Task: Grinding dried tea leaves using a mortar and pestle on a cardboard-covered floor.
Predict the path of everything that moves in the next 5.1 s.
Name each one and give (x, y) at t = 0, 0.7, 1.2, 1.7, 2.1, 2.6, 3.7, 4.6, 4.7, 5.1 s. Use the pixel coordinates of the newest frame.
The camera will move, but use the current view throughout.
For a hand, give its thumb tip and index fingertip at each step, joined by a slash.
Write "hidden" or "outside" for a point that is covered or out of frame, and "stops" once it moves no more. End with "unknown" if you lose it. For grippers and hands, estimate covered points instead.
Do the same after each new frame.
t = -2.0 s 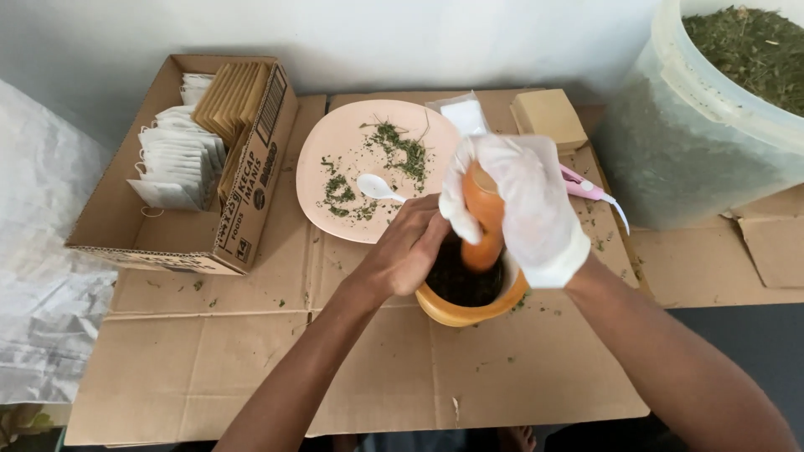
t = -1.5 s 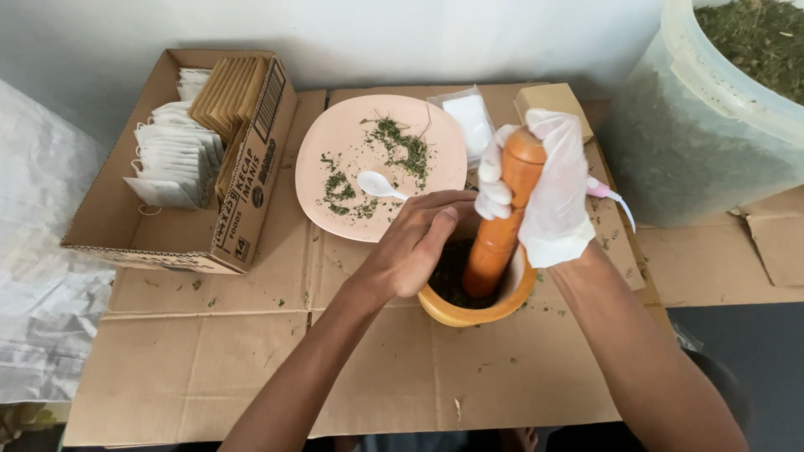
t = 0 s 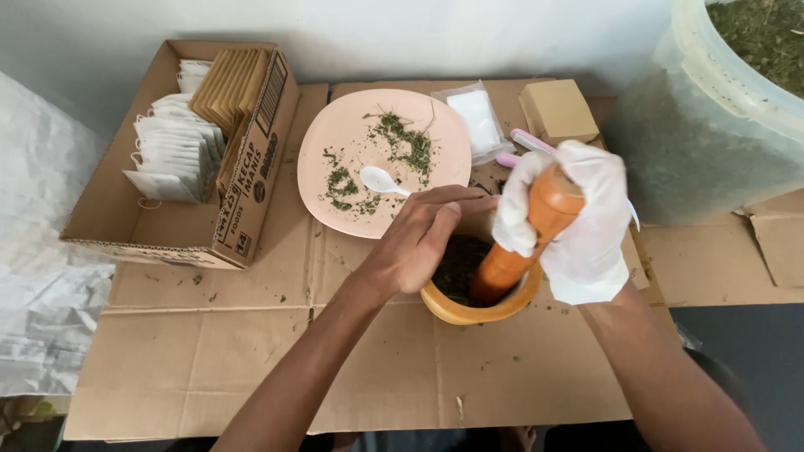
orange wooden pestle: (525, 234) (490, 226) (489, 219) (506, 222) (538, 215) (488, 255) (484, 234) (501, 209) (487, 217) (512, 204)
left hand: (451, 204)/(494, 211) (452, 203)/(484, 218) (456, 197)/(479, 220) (461, 200)/(487, 216) (449, 199)/(496, 203) (452, 204)/(501, 212) (450, 201)/(489, 219) (452, 204)/(490, 221) (448, 205)/(478, 226) (454, 204)/(492, 224)
right hand: (570, 149)/(513, 213) (562, 159)/(491, 210) (568, 142)/(496, 194) (575, 141)/(503, 191) (615, 128)/(563, 172) (539, 180)/(501, 234) (511, 175)/(469, 231) (537, 147)/(481, 211) (523, 153)/(469, 216) (575, 129)/(516, 191)

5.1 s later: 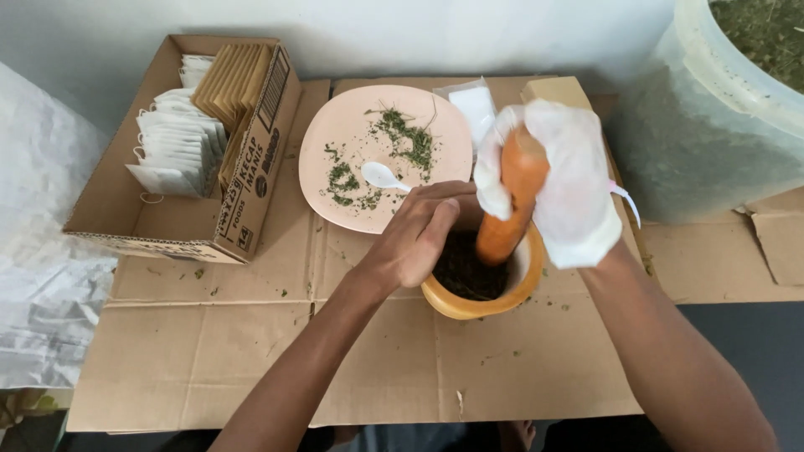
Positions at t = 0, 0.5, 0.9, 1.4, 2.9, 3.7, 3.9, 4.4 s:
orange wooden pestle: (513, 196) (507, 205) (498, 230) (499, 222) (488, 208) (509, 220) (481, 210) (470, 218)
left hand: (455, 196)/(493, 217) (451, 199)/(497, 200) (456, 197)/(494, 213) (449, 199)/(496, 204) (447, 199)/(475, 217) (451, 195)/(479, 213) (449, 195)/(454, 214) (446, 189)/(484, 199)
right hand: (575, 121)/(516, 183) (575, 141)/(504, 185) (544, 142)/(488, 208) (524, 192)/(503, 190) (558, 126)/(500, 182) (594, 145)/(517, 210) (538, 138)/(473, 203) (529, 156)/(466, 217)

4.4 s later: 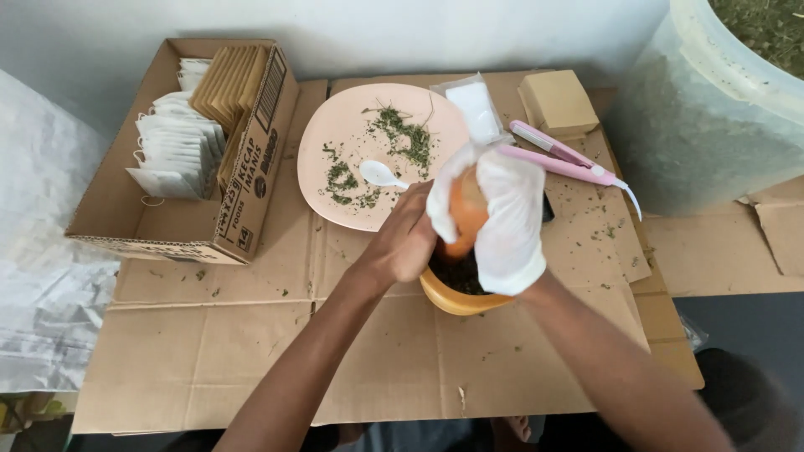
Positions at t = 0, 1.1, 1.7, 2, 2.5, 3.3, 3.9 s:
orange wooden pestle: (466, 213) (468, 220) (467, 222) (504, 211) (499, 196) (510, 224) (522, 209)
left hand: (442, 186)/(482, 195) (436, 189)/(467, 207) (435, 185)/(478, 206) (442, 190)/(491, 198) (439, 195)/(487, 199) (445, 192)/(494, 195) (491, 344)/(445, 195)
right hand: (523, 150)/(462, 213) (489, 154)/(447, 217) (490, 156)/(451, 218) (548, 144)/(504, 207) (546, 117)/(474, 173) (546, 147)/(504, 201) (500, 240)/(496, 175)

